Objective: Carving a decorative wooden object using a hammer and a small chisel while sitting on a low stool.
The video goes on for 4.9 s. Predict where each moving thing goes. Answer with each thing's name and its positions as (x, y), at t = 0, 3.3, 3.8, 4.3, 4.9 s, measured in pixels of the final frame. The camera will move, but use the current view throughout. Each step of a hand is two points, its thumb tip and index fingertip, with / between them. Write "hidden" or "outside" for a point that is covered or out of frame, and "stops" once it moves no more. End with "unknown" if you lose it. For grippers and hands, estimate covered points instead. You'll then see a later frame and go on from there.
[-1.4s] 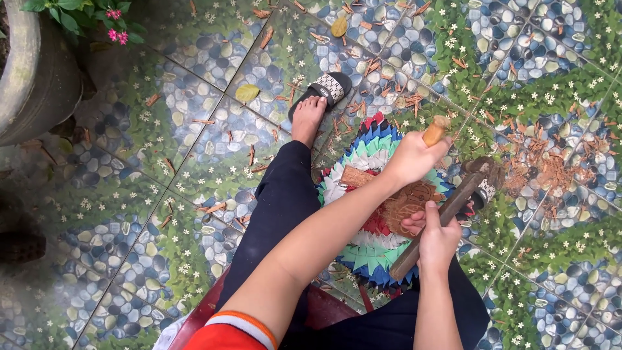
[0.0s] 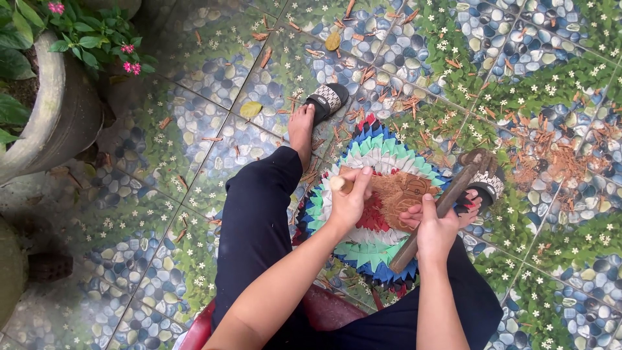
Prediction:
wooden-handled chisel: (341, 185) (458, 217) (452, 214) (450, 215) (431, 241)
claw hammer: (447, 201) hidden hidden hidden (454, 189)
carved wooden piece: (397, 197) (377, 182) stops
left hand: (370, 169)/(370, 197) (455, 216)/(450, 228) (453, 215)/(444, 226) (452, 215)/(450, 227) (437, 241)/(443, 241)

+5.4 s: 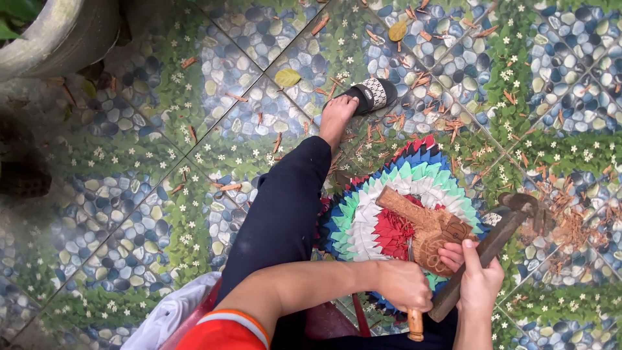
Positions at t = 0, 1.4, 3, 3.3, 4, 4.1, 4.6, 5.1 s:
wooden-handled chisel: (414, 309) (459, 286) (473, 279) (453, 294) (447, 295) (446, 286) (432, 306) (435, 300)
claw hammer: (489, 247) (523, 262) hidden (510, 256) (490, 246) stops
left hand: (413, 304)/(409, 298) (469, 287)/(477, 294) (481, 279)/(485, 290) (455, 295)/(450, 298) (453, 291)/(453, 298) (451, 282)/(452, 288) (446, 304)/(436, 301) (453, 298)/(444, 298)
right hand: (466, 238)/(464, 241) (490, 263)/(490, 266) unknown

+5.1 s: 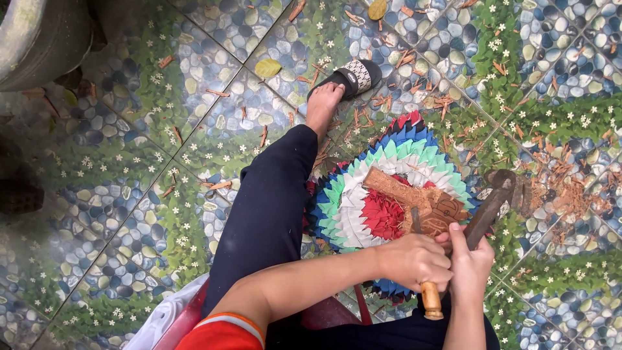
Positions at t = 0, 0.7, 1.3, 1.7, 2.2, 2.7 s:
wooden-handled chisel: (428, 284) (422, 278) (431, 284) (423, 275) (414, 293) (443, 297)
left hand: (445, 280)/(436, 282) (439, 279)/(430, 286) (450, 287)/(439, 293) (438, 275)/(434, 280) (420, 295)/(421, 290) (461, 296)/(456, 299)

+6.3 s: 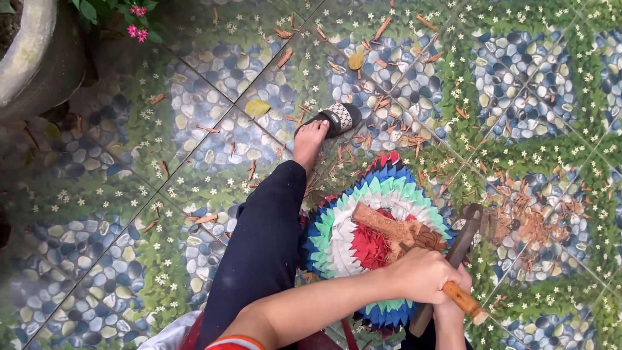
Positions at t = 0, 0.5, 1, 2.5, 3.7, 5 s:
wooden-handled chisel: (450, 288) outside (351, 203) (401, 221) (385, 216) (408, 229)
claw hammer: (457, 253) (457, 251) (450, 259) (460, 274) (462, 277) (473, 288)
carved wooden piece: (403, 233) (405, 238) (402, 239) (430, 246) (416, 237) (429, 251)
left hand: (440, 284)/(441, 292) outside/(433, 347) (367, 216)/(375, 207) (429, 231)/(447, 200) (406, 219)/(414, 220) (428, 242)/(427, 244)
right hand: (435, 315)/(433, 327) (434, 251)/(428, 255) (432, 252)/(429, 256) (442, 263)/(445, 261) (447, 260)/(443, 263) (458, 276)/(455, 280)

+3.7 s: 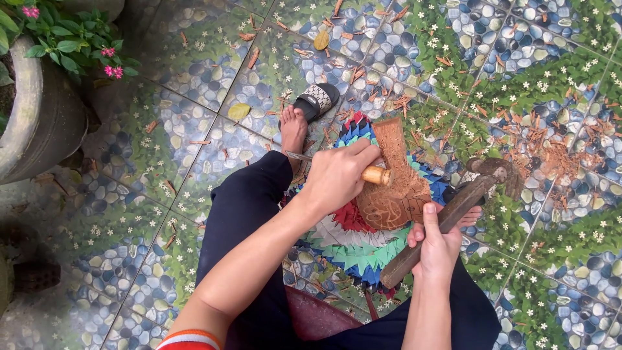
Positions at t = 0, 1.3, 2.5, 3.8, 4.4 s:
wooden-handled chisel: (345, 168) (377, 178) (382, 209) (377, 193) (379, 193)
claw hammer: (451, 216) (464, 225) (474, 231) (468, 231) (463, 228)
carved wooden piece: (397, 188) (412, 199) (418, 199) (423, 204) (415, 203)
left hand: (367, 166)/(373, 165) (399, 186)/(398, 188) (410, 221)/(404, 189) (409, 200)/(414, 195) (408, 194)/(404, 194)
right hand: (431, 203)/(430, 207) (446, 216)/(446, 222) (450, 220)/(451, 234) (454, 220)/(456, 236) (445, 220)/(448, 226)

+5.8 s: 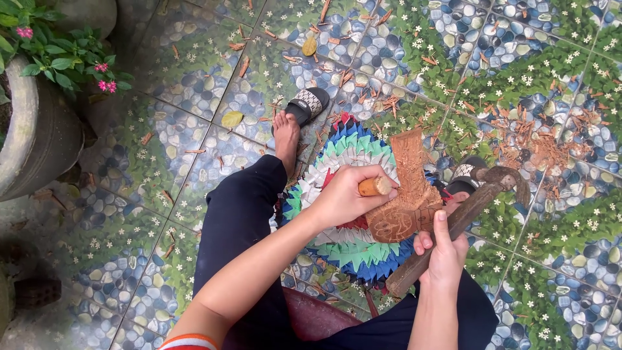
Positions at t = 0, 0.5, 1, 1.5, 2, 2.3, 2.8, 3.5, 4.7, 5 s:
wooden-handled chisel: (369, 188) (365, 181) (368, 187) (350, 178) (324, 141) (327, 182) (315, 126) (357, 178) (307, 161) (308, 163)
claw hammer: (457, 223) (454, 221) (461, 223) (505, 242) (510, 246) (506, 245) (509, 244) (504, 247) (514, 253) (519, 258)
carved wooden piece: (408, 195) (403, 195) (406, 195) (492, 195) (500, 198) (492, 198) (490, 197) (489, 198) (507, 203) (514, 207)
left hand: (396, 197)/(390, 194) (386, 187)/(388, 187) (391, 196)/(390, 198) (363, 186)/(354, 195) (332, 148)/(339, 142) (335, 183)/(339, 181) (344, 134)/(336, 120) (351, 178)/(362, 176) (330, 168)/(310, 168) (332, 167)/(312, 168)
right hand: (441, 212)/(444, 228) (438, 212)/(440, 223) (442, 214)/(443, 225) (504, 228)/(497, 228) (514, 234)/(504, 232) (507, 231)/(498, 233) (507, 231)/(499, 235) (505, 232)/(496, 235) (521, 239)/(510, 229) (526, 243)/(515, 234)

